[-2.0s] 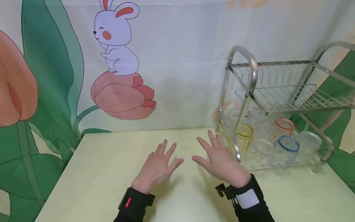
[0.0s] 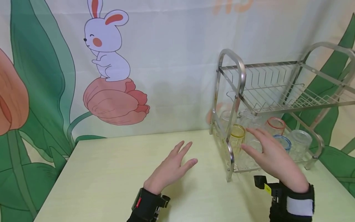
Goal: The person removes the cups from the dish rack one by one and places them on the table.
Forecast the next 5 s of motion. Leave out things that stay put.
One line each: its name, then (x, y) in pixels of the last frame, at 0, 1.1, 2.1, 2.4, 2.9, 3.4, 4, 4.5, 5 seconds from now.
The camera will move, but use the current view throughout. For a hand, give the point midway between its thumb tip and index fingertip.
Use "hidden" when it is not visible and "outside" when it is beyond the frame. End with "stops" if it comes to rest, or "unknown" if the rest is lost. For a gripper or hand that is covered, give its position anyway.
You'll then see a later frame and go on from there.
clear drinking glass: (249, 155) (249, 155) (249, 155) (251, 151) (256, 147) (260, 143) (247, 145) (244, 144) (242, 144)
left hand: (189, 146) (201, 144) unknown
right hand: (232, 134) (237, 135) (235, 141) (235, 141) (243, 136) (247, 132) (246, 132) (241, 132) (240, 133)

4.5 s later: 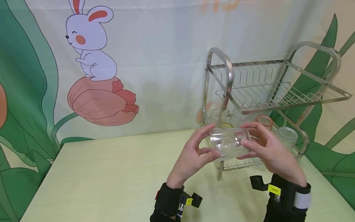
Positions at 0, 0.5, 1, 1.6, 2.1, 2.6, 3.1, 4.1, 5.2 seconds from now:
clear drinking glass: (230, 143) (228, 143) (210, 144) (201, 143) (181, 145) (162, 146) (151, 147) (136, 147) (119, 144)
yellow drinking glass: (226, 131) (226, 131) (226, 131) (226, 131) (226, 131) (226, 131) (226, 131) (226, 131) (217, 136)
left hand: (209, 135) (208, 136) (192, 136) (183, 136) (167, 138) (151, 139) (141, 141) (128, 141) (116, 138)
right hand: (230, 131) (229, 131) (228, 130) (226, 130) (221, 131) (221, 130) (217, 127) (211, 126) (209, 128)

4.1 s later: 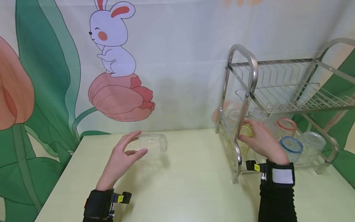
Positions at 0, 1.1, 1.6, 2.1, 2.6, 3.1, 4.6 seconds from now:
clear drinking glass: (152, 144) (135, 140) (129, 147) (123, 151) (115, 153) (118, 153) hidden
yellow drinking glass: (243, 138) (240, 138) (240, 138) (244, 139) (248, 139) (248, 138) (258, 140)
left hand: (144, 137) (132, 134) (129, 137) (127, 140) (120, 141) (124, 139) (136, 135)
right hand: (228, 127) (225, 128) (226, 132) (232, 128) (236, 128) (236, 127) (248, 128)

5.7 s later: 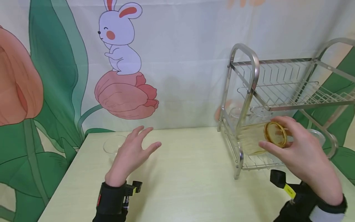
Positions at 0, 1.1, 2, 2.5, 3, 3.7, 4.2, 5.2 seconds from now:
yellow drinking glass: (262, 138) (236, 139) (214, 137) (205, 137) (197, 136) (200, 135) (194, 135) (183, 136)
left hand: (155, 134) (169, 132) (175, 128) (179, 127) (179, 124) (183, 124) (179, 126) (171, 127)
right hand: (252, 129) (231, 129) (211, 128) (205, 128) (202, 127) (203, 125) (213, 124) (237, 122)

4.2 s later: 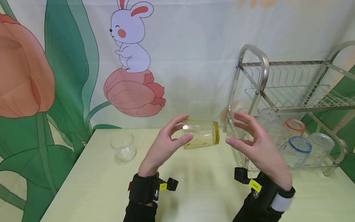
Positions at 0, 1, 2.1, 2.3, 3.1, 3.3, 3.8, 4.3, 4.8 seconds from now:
yellow drinking glass: (201, 134) (190, 135) (174, 134) (173, 134) (165, 135) (163, 134) (158, 136) (155, 139) (153, 141)
left hand: (185, 124) (178, 125) (166, 124) (165, 124) (160, 125) (158, 125) (156, 125) (156, 128) (154, 130)
right hand: (220, 124) (244, 123) (280, 124) (290, 125) (290, 129) (287, 130) (283, 131) (278, 132) (275, 134)

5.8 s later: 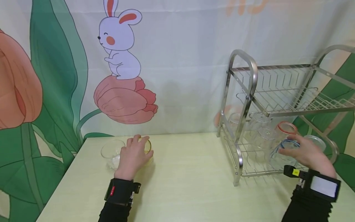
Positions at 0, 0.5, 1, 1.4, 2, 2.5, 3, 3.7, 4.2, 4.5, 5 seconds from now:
blue drinking glass: (285, 154) (284, 154) (287, 154) (289, 153) (293, 152) (297, 151) (297, 151) (287, 152) (280, 152) (272, 151) (258, 149)
left hand: (149, 140) (147, 138) (144, 140) (145, 140) (146, 139) (146, 137) (148, 137) (154, 138) (156, 139) (157, 138) (165, 136)
right hand: (267, 139) (267, 139) (271, 138) (273, 137) (280, 136) (285, 133) (285, 133) (281, 134) (276, 136) (270, 135) (256, 133)

